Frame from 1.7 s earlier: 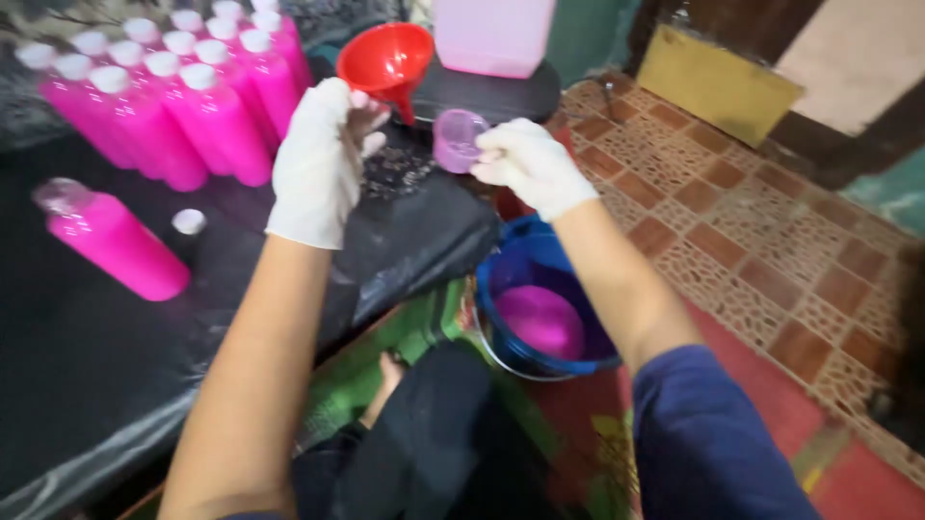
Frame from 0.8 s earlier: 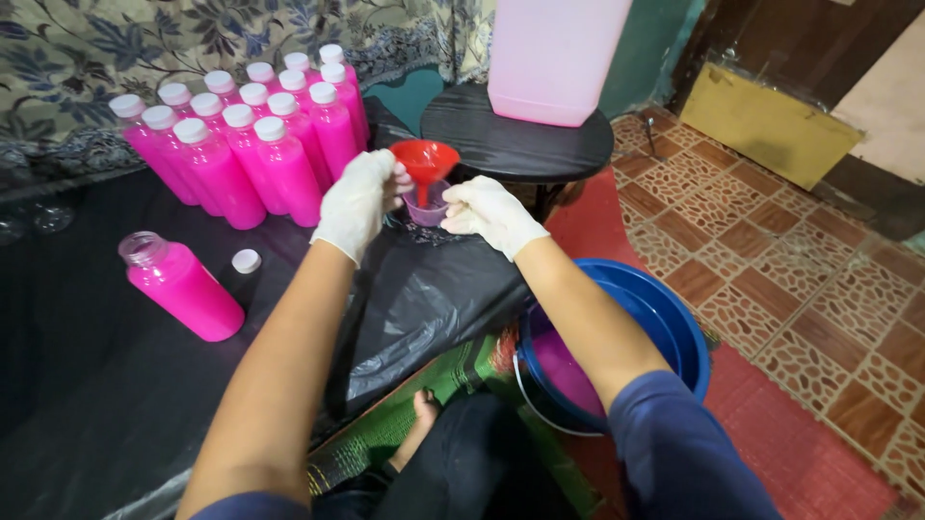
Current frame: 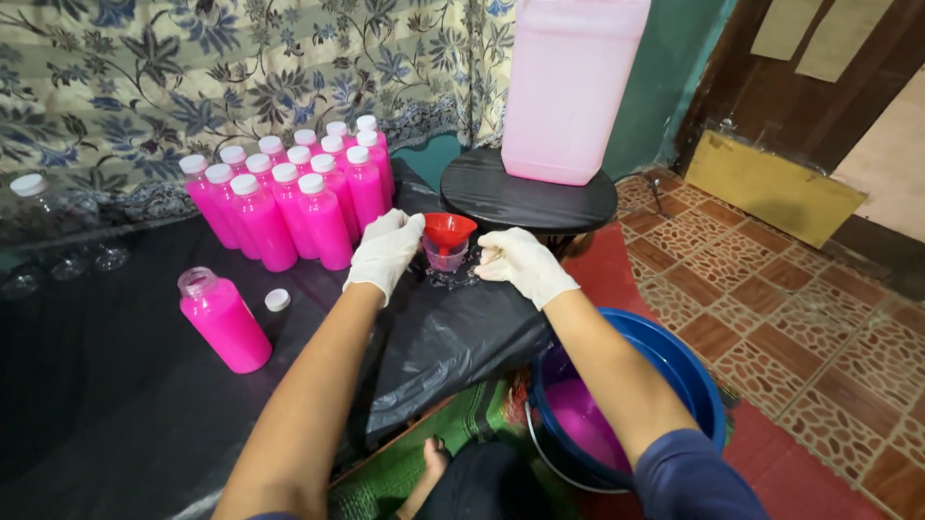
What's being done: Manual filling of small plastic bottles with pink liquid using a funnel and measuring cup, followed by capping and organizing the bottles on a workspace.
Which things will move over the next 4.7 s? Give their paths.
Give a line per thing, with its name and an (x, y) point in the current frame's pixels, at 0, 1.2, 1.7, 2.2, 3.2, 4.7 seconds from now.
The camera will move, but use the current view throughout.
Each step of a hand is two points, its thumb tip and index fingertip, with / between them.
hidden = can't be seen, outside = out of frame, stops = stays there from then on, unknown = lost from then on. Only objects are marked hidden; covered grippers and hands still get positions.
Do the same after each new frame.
red funnel: (447, 231) (424, 245) stops
white bottle cap: (276, 299) (276, 299) (276, 299) (252, 288) (186, 255) (192, 260)
left hand: (424, 221)/(419, 237) (180, 332)/(123, 281) (267, 337)/(222, 293) (256, 322)/(210, 284) (242, 321)/(165, 264) (251, 303)/(191, 260)
right hand: (477, 240)/(482, 251) (257, 285)/(257, 280) (269, 286)/(271, 290) (263, 323)/(269, 317) (175, 265)/(169, 247) (191, 271)/(174, 261)

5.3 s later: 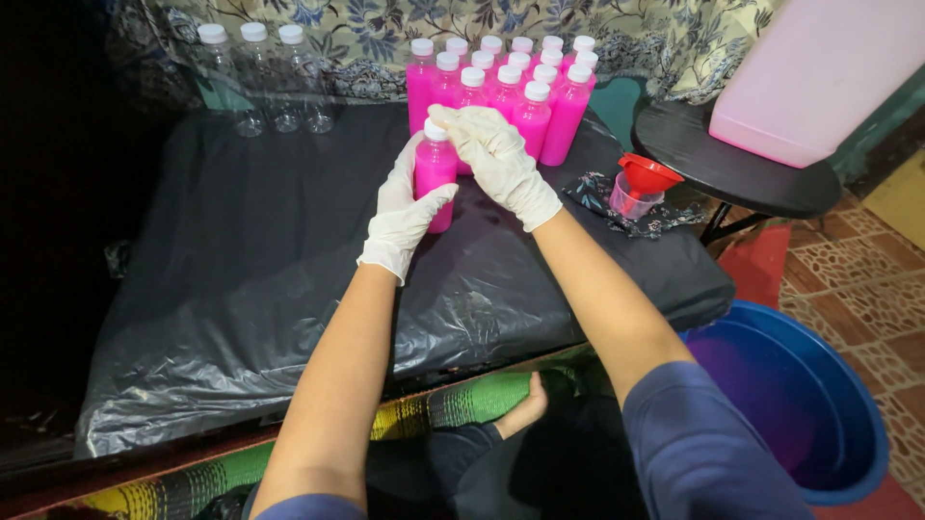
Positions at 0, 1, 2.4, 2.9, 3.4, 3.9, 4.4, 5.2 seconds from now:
bottle of pink liquid: (435, 179) (439, 182) (446, 183) (445, 183) (448, 183) (448, 182) (451, 183) (519, 176)
white bottle cap: (435, 129) (437, 133) (448, 131) (447, 133) (452, 132) (453, 130) (455, 132) (531, 127)
left hand: (467, 182)/(426, 126) (464, 183)/(435, 134) (451, 201)/(440, 144) (455, 207)/(444, 160) (457, 209)/(444, 159) (458, 208)/(446, 161) (462, 211)/(444, 156) (467, 223)/(451, 174)
right hand: (445, 132)/(436, 121) (434, 121)/(432, 111) (440, 140)/(428, 116) (450, 139)/(444, 95) (451, 151)/(447, 99) (446, 140)/(446, 98) (451, 150)/(453, 104) (497, 177)/(526, 131)

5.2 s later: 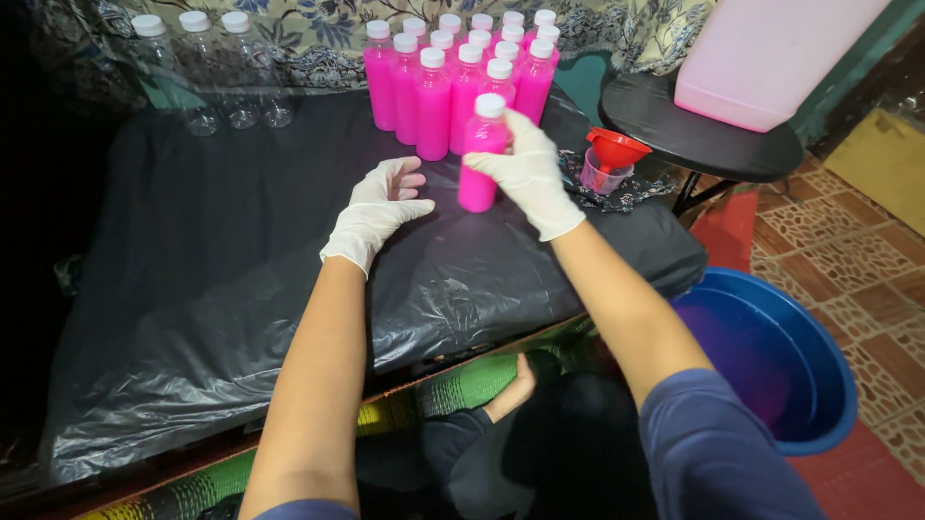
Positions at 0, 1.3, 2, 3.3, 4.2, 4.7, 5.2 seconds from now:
bottle of pink liquid: (483, 156) (493, 116) (492, 124) (456, 124) stops
white bottle cap: (490, 104) (499, 66) (498, 75) (459, 74) (451, 76) stops
bottle of pink liquid: (497, 95) (497, 95) (525, 120) (491, 123) stops
left hand: (435, 208)/(416, 159) (495, 154)/(463, 113) (505, 149)/(472, 117) (472, 153)/(429, 107) (482, 152)/(396, 108) (473, 147)/(399, 108) (472, 147)/(396, 106)
right hand: (460, 159)/(487, 109) (535, 83)/(557, 81) (522, 96)/(539, 97) (488, 131)/(504, 108) (514, 104)/(543, 82) (508, 109)/(544, 84) (502, 110)/(545, 83)

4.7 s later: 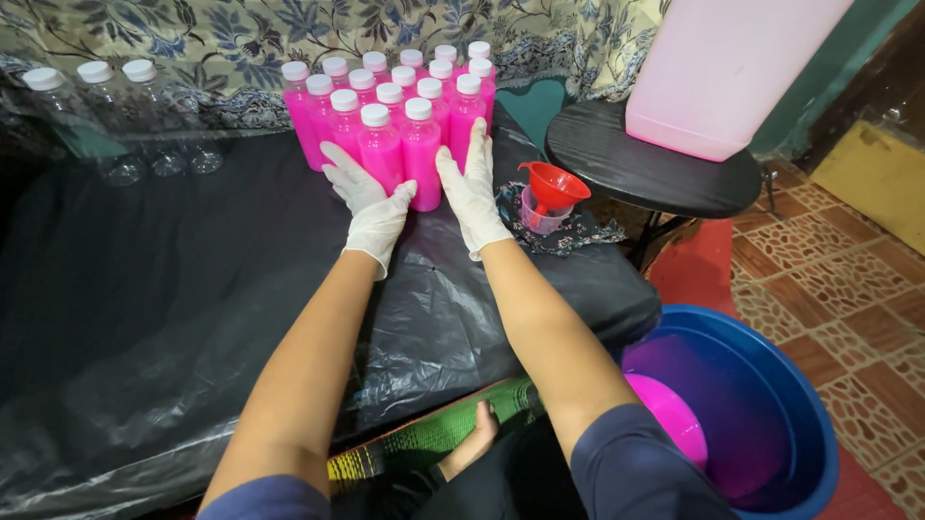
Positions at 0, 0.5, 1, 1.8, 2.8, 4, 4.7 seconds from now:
empty clear capped bottle: (85, 130) (85, 130) (85, 130) (85, 130) (85, 130) (56, 120) (44, 147)
empty clear capped bottle: (134, 123) (134, 123) (134, 123) (134, 123) (134, 123) (90, 105) (44, 180)
empty clear capped bottle: (175, 120) (175, 120) (175, 120) (175, 120) (175, 120) (118, 136) (53, 216)
left hand: (411, 183)/(325, 146) (409, 183)/(321, 144) (409, 188)/(313, 139) (347, 157)/(268, 131) (85, 137)/outside (63, 138)/outside outside/(38, 155)
right hand: (440, 144)/(481, 114) (431, 146)/(480, 114) (419, 153)/(477, 111) (449, 131)/(493, 112) (260, 149)/(256, 92) (101, 47)/(90, 86) (6, 100)/(47, 134)

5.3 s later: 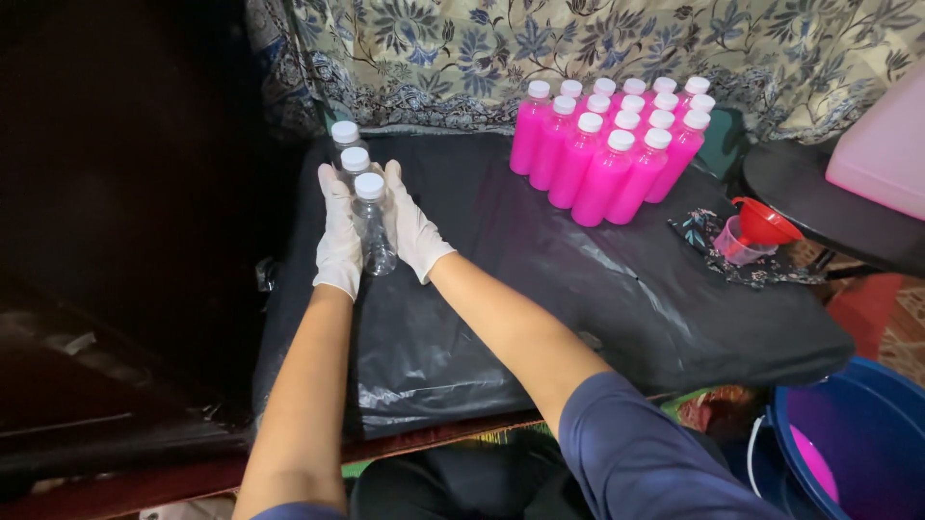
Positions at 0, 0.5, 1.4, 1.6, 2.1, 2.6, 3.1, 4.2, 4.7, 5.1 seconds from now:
red funnel: (765, 224) (765, 224) (765, 224) (765, 224) (765, 224) (765, 224) (765, 224) (749, 204) (717, 179) (697, 185)
small clear measuring cup: (741, 243) (741, 243) (741, 243) (741, 243) (741, 243) (741, 243) (727, 242) (737, 233) (705, 221) (686, 230)
empty clear capped bottle: (376, 228) (363, 224) (357, 221) stops
left hand: (342, 173)/(326, 161) (309, 189)/(334, 167) (307, 179)/(334, 160) (317, 169)/(322, 146) (289, 164)/(280, 137) (652, 230)/(664, 200) (751, 250)/(744, 259) (727, 236)/(720, 238) (685, 214)/(679, 230) (666, 225)/(662, 240)
right hand: (418, 177)/(387, 171) (386, 161)/(372, 160) (392, 173)/(381, 166) (393, 172)/(389, 164) (558, 221)/(550, 183) (909, 257)/(902, 244) (852, 255)/(849, 254) (849, 255)/(838, 253) (785, 263)/(786, 256) (778, 285)/(780, 296)

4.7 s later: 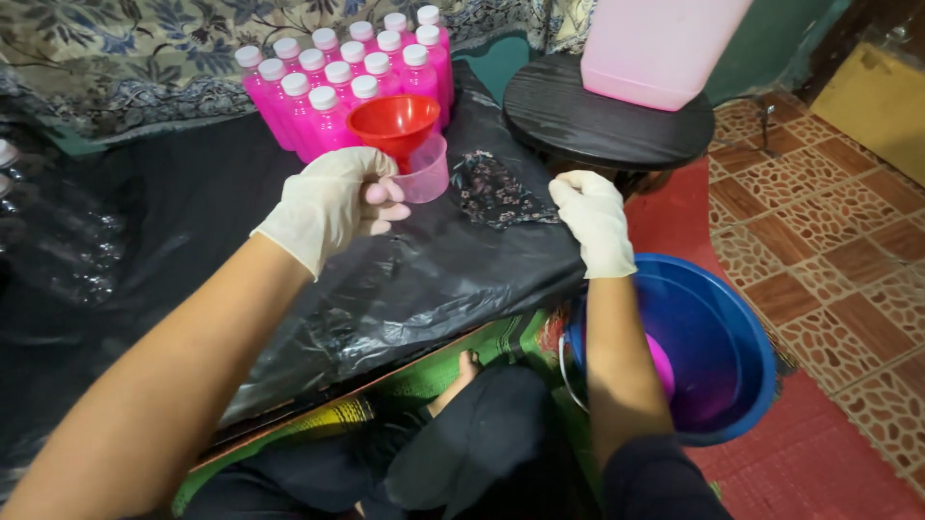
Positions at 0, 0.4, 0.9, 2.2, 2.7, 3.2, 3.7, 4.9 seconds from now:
red funnel: (395, 126) (376, 137) (379, 149) (341, 182) (321, 195) (306, 180) (292, 178) (308, 179)
small clear measuring cup: (419, 170) (400, 185) (391, 197) (360, 228) (346, 234) (335, 217) (327, 222) (350, 215)
dark floral cloth: (500, 192) (500, 192) (485, 191) (394, 261) (361, 277) (348, 294) (414, 229) (363, 304)
left hand: (387, 170)/(390, 187) (369, 187)/(376, 203) (364, 190)/(371, 210) (331, 221)/(330, 238) (316, 232)/(324, 238) (303, 217)/(310, 233) (294, 219)/(293, 235) (306, 208)/(312, 221)
right hand: (548, 189)/(556, 181) (536, 214)/(546, 224) (481, 146)/(494, 178) (400, 268)/(403, 237) (328, 288)/(358, 209) (359, 337)/(341, 261) (396, 260)/(408, 220) (381, 323)/(358, 279)

